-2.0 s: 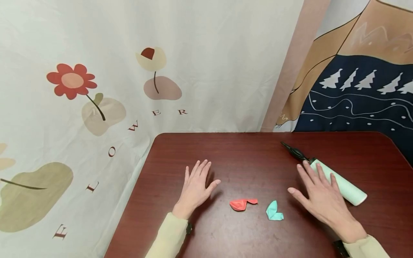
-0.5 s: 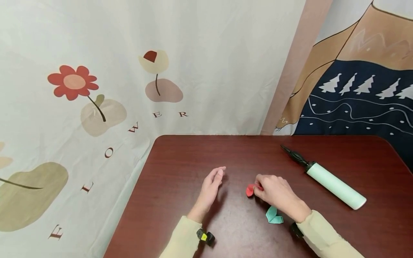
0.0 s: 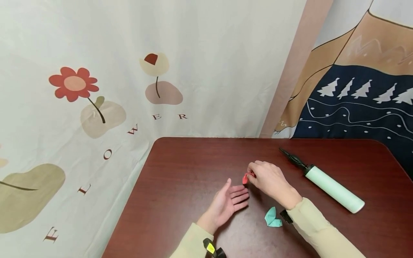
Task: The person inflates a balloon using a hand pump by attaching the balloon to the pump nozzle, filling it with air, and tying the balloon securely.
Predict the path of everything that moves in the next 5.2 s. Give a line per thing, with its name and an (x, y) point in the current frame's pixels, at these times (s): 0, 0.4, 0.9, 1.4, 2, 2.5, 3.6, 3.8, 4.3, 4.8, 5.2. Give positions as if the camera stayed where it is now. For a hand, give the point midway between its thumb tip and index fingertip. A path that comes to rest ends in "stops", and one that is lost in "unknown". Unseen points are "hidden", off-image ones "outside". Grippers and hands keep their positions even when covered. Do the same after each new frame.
red balloon: (245, 179) (243, 177) (239, 176) (229, 177) (221, 173) (219, 170) (216, 166) (216, 165) (218, 164) (223, 164) (224, 165)
mint green hand pump with black nozzle: (326, 183) (326, 183) (326, 183) (326, 183) (324, 178) (324, 179) (285, 200) (285, 199) (281, 197) (276, 195) (273, 192)
left hand: (232, 184) (236, 178) (238, 177) (226, 174) (220, 171) (219, 168) (216, 162) (216, 161) (216, 161) (227, 164) (231, 165)
right hand: (245, 177) (241, 185) (244, 192) (287, 181) (321, 180) (323, 186) (283, 211) (281, 211) (276, 209) (271, 205) (269, 203)

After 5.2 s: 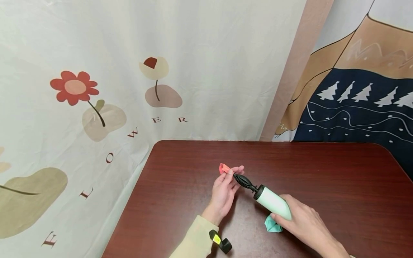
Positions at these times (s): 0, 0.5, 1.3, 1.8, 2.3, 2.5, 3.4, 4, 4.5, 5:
red balloon: (223, 168) (223, 168) (223, 162) (224, 160) (223, 164) (222, 166) (223, 163) (225, 157) stops
mint green hand pump with black nozzle: (270, 201) (269, 200) (265, 196) (265, 195) (268, 193) (268, 194) (265, 194) (267, 191) (266, 188) (264, 189)
left hand: (230, 169) (234, 171) (224, 164) (228, 163) (229, 165) (231, 168) (224, 166) (223, 166) (223, 165) (222, 168)
right hand: (269, 208) (265, 206) (261, 203) (262, 201) (268, 200) (268, 200) (265, 200) (266, 197) (267, 195) (265, 193)

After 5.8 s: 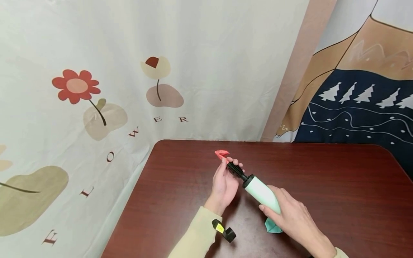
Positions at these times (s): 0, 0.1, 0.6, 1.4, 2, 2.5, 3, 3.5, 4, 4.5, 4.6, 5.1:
red balloon: (221, 155) (220, 156) (219, 156) (196, 154) (199, 148) (213, 148) (198, 147) (184, 142) (205, 145) (201, 144) (198, 143) (188, 140)
mint green hand pump with black nozzle: (259, 191) (259, 193) (257, 194) (255, 204) (256, 199) (251, 195) (245, 198) (258, 209) (247, 194) (243, 193) (244, 195) (260, 207)
left hand: (222, 158) (223, 159) (222, 160) (208, 162) (208, 154) (222, 162) (206, 158) (194, 152) (216, 159) (211, 158) (207, 156) (197, 151)
right hand: (258, 197) (257, 198) (255, 199) (256, 215) (255, 212) (249, 207) (245, 211) (259, 222) (245, 204) (242, 204) (243, 205) (262, 220)

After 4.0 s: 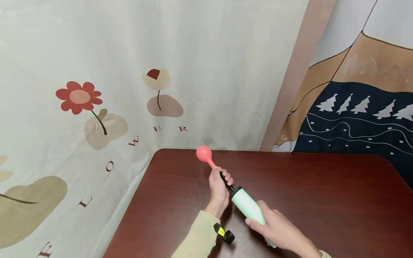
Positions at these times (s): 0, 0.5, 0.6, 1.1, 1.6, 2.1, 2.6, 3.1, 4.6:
red balloon: (205, 154) (200, 153) (197, 152) (187, 149) (203, 151) (208, 152) (213, 170) (210, 171) (190, 148)
mint green hand pump with black nozzle: (246, 204) (243, 203) (244, 205) (259, 218) (252, 208) (249, 202) (249, 206) (246, 207) (252, 212)
left hand: (215, 168) (210, 167) (206, 164) (196, 160) (213, 167) (220, 170) (222, 171) (212, 172) (203, 157)
right hand: (245, 214) (241, 214) (242, 215) (261, 231) (251, 220) (247, 211) (248, 215) (245, 217) (251, 223)

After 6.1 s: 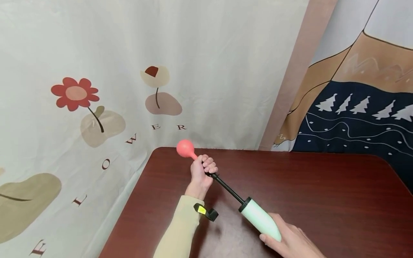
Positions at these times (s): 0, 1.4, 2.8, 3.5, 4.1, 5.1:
red balloon: (186, 148) (186, 147) (200, 152) (184, 147) (197, 150) (194, 147)
mint green hand pump with black nozzle: (256, 216) (252, 214) (243, 202) (251, 216) (243, 202) (245, 208)
left hand: (201, 160) (202, 159) (215, 167) (201, 161) (212, 166) (205, 158)
right hand: (257, 226) (252, 225) (240, 212) (250, 225) (240, 212) (243, 219)

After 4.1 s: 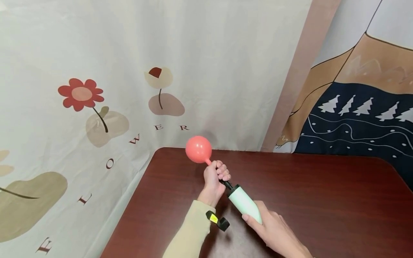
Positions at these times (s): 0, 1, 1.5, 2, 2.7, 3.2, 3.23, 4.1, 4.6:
red balloon: (199, 150) (196, 147) (201, 151) (190, 146) (191, 150) (192, 152) (194, 153) (179, 151) (196, 155)
mint green hand pump with black nozzle: (244, 203) (246, 208) (243, 200) (254, 217) (246, 207) (247, 216) (246, 214) (249, 217) (238, 203)
left hand: (214, 166) (207, 159) (213, 161) (204, 157) (206, 160) (207, 164) (208, 165) (195, 160) (212, 167)
right hand: (241, 212) (244, 220) (241, 211) (254, 228) (246, 219) (246, 226) (245, 224) (249, 229) (235, 213)

